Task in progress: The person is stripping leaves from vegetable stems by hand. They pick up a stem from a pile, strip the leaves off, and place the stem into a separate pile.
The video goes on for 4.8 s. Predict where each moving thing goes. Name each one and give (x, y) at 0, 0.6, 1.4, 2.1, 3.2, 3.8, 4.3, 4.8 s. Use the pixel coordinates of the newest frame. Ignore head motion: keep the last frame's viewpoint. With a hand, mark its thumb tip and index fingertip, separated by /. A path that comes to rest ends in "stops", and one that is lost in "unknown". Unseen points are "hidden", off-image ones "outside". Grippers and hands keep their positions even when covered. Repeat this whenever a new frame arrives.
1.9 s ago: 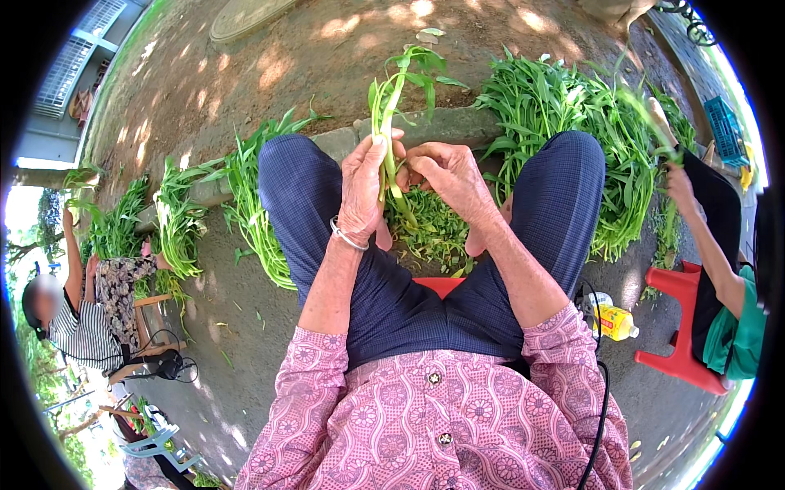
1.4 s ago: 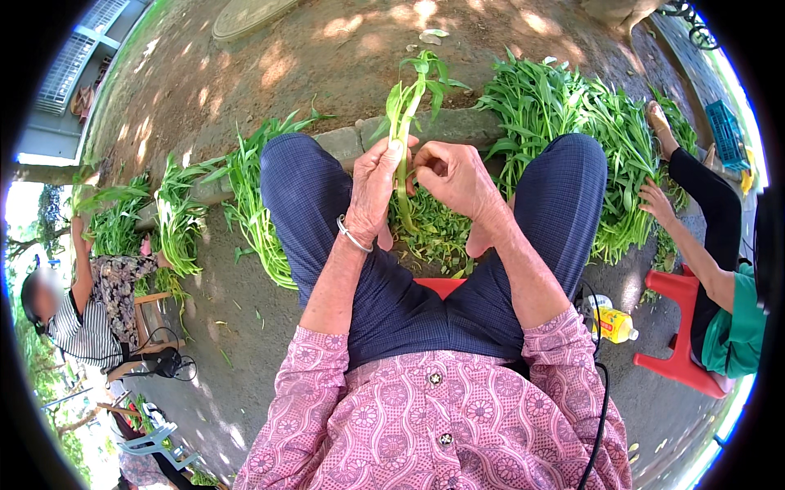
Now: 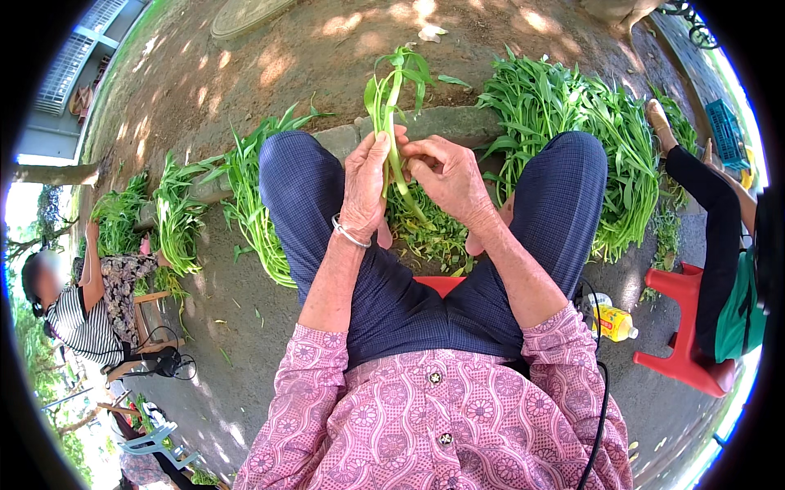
thick curved water spinach stem: (390, 132) (391, 133) (396, 131) (424, 126) (437, 115) (364, 123) (355, 124) (349, 140)
left hand: (384, 134)/(403, 131) (385, 135)/(404, 132) (392, 134)/(412, 131) (421, 147)/(435, 155) (342, 138)/(353, 132) (358, 136)/(371, 134) (349, 132)/(366, 129) (342, 130)/(351, 127)
right hand: (414, 162)/(412, 156) (413, 167)/(417, 163) (440, 136)/(433, 139) (430, 140)/(420, 142) (445, 141)/(436, 135) (401, 196)/(403, 184) (400, 208)/(403, 197) (392, 216)/(391, 201)

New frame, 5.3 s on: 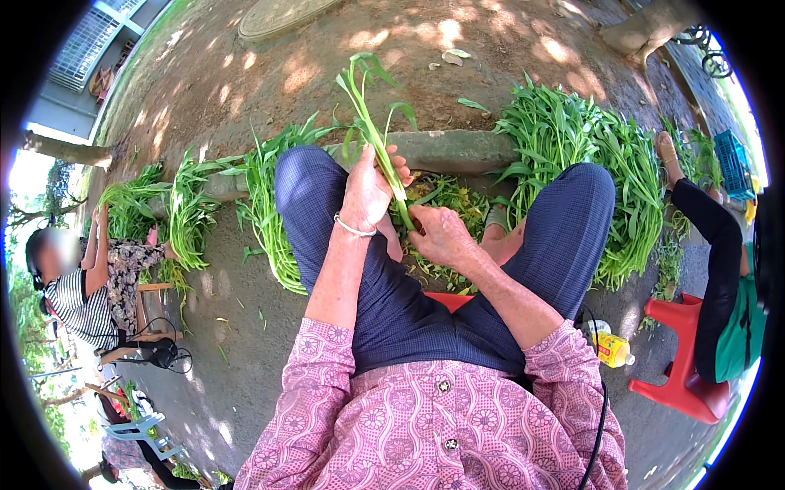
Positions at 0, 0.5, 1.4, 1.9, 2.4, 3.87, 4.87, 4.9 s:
thick curved water spinach stem: (379, 149) (387, 147) (440, 164) (439, 159) (430, 161) (330, 155) (223, 256) (221, 251)
left hand: (373, 145)/(393, 147) (395, 148)/(407, 152) (443, 171)/(440, 173) (438, 167)/(443, 177) (432, 163)/(437, 175) (268, 107)/(286, 102) (227, 239)/(230, 242) (223, 234)/(227, 237)
right hand: (416, 232)/(419, 226) (407, 232)/(412, 226) (466, 154)/(462, 146) (465, 148)/(461, 143) (464, 146)/(461, 145) (505, 140)/(488, 140) (478, 156)/(467, 157) (478, 156)/(467, 158)

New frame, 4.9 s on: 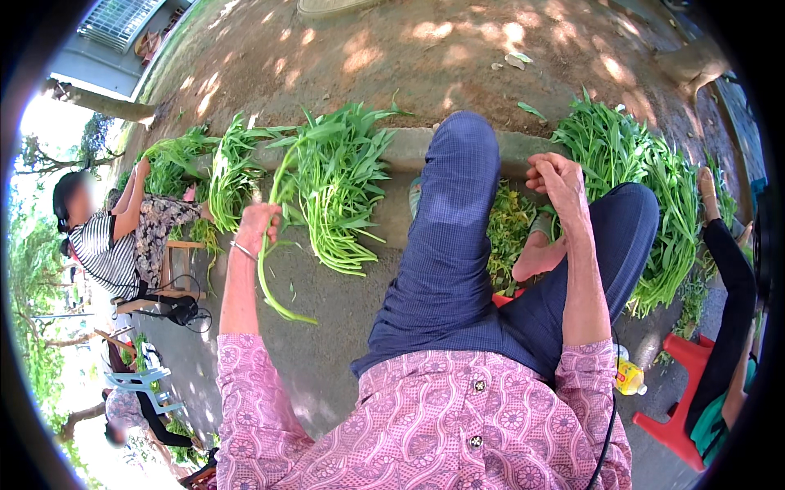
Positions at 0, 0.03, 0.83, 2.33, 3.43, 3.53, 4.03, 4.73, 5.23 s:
thick curved water spinach stem: (269, 220) (267, 215) (307, 198) (316, 193) hidden hidden hidden hidden hidden
left hand: (275, 205)/(278, 208) (272, 199)/(275, 202) (316, 165)/(321, 170) (320, 196)/(324, 203) (495, 174)/(498, 169) (514, 196)/(517, 193) (511, 239)/(517, 232) (498, 245)/(504, 235) (500, 240)/(501, 226)
right hand: (541, 161)/(530, 161) (541, 162)/(529, 161) (531, 175)/(524, 173) (526, 191)/(521, 190) (521, 186)/(515, 183) (523, 182)/(518, 181) (490, 195)/(488, 194) (443, 198)/(447, 199) (482, 151)/(475, 143)

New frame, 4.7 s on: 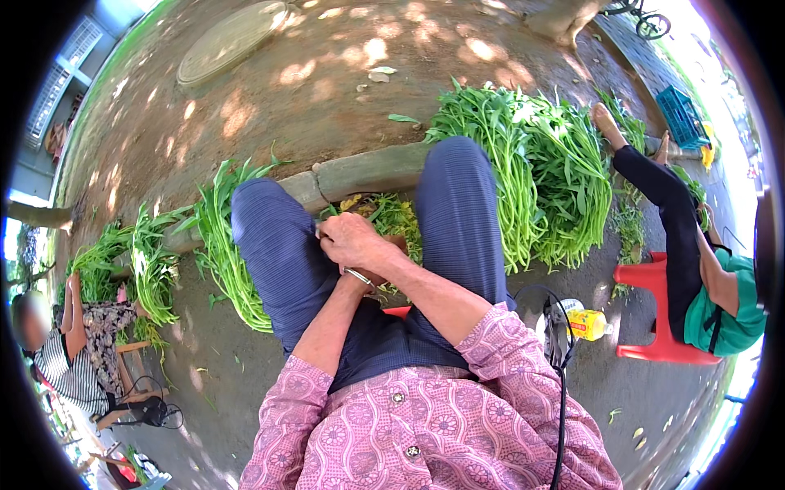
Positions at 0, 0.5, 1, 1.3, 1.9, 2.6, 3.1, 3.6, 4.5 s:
right hand: (322, 239)/(327, 238) (337, 184)/(329, 179) (382, 137)/(370, 131) (512, 158)/(508, 158) (502, 195)/(502, 193) (523, 208)/(525, 208) (522, 197)/(522, 202) (521, 187)/(521, 190) (525, 181)/(524, 178)

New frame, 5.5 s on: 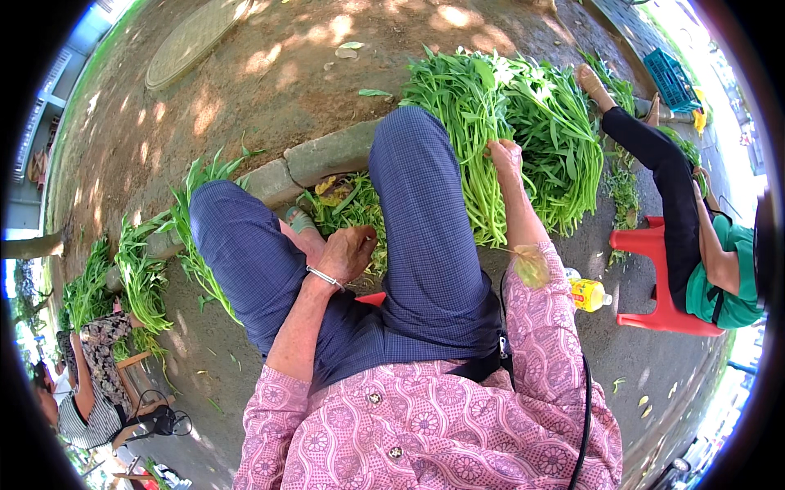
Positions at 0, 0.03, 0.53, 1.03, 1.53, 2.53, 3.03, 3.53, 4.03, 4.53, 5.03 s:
leafy branched water spinach stem: (497, 135) (496, 135) (497, 121) (410, 11) (305, 165) (320, 175) (294, 179) (283, 186) (286, 187) (295, 176) (323, 172)
left hand: (371, 241)/(372, 238) (370, 241)/(372, 238) (370, 242)/(371, 238) (350, 203)/(350, 193) (306, 179)/(322, 173) (330, 188)/(334, 189) (300, 182)/(312, 180) (281, 179)/(292, 178) (285, 181)/(296, 181) (308, 182)/(316, 183) (336, 193)/(345, 191)
right hand: (489, 143)/(487, 147) (488, 143)/(486, 146) (488, 121)/(487, 125) (410, 21)/(399, 35) (314, 174)/(315, 190) (328, 183)/(334, 175) (356, 140)/(349, 124) (329, 203)/(323, 192) (336, 183)/(335, 176) (343, 161)/(337, 151) (347, 158)/(343, 159)

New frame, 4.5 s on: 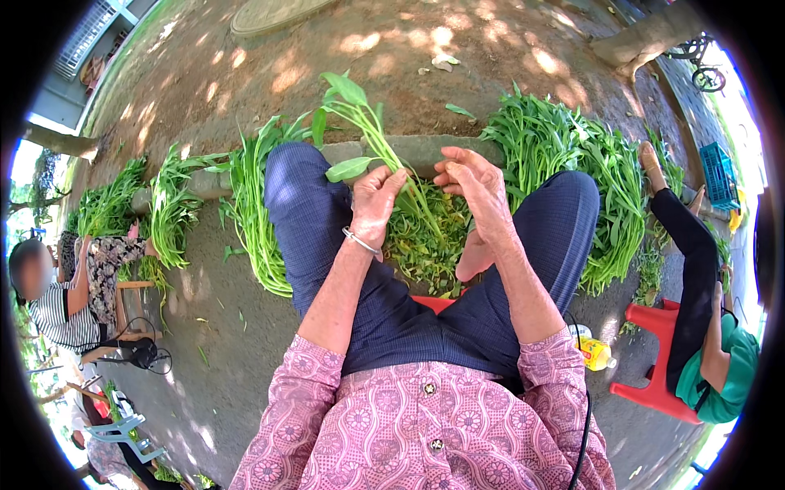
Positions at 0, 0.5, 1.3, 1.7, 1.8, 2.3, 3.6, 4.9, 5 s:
leafy branched water spinach stem: (392, 163) (424, 169) (428, 177) (400, 167) (403, 167) (437, 171) (488, 169) (463, 176) (461, 176)
left hand: (404, 173)/(410, 176) (431, 192)/(437, 193) (431, 189)/(437, 196) (404, 167)/(410, 173) (406, 169)/(413, 174) (437, 198)/(441, 205) (458, 186)/(462, 194) (447, 195)/(449, 197) (443, 194)/(446, 195)
right hand: (449, 167)/(442, 155) (451, 165)/(445, 163) (464, 151)/(456, 150) (482, 147)/(472, 149) (457, 161)/(448, 167) (428, 172)/(430, 183) (477, 153)/(468, 157) (449, 160)/(445, 170) (449, 160)/(444, 169)

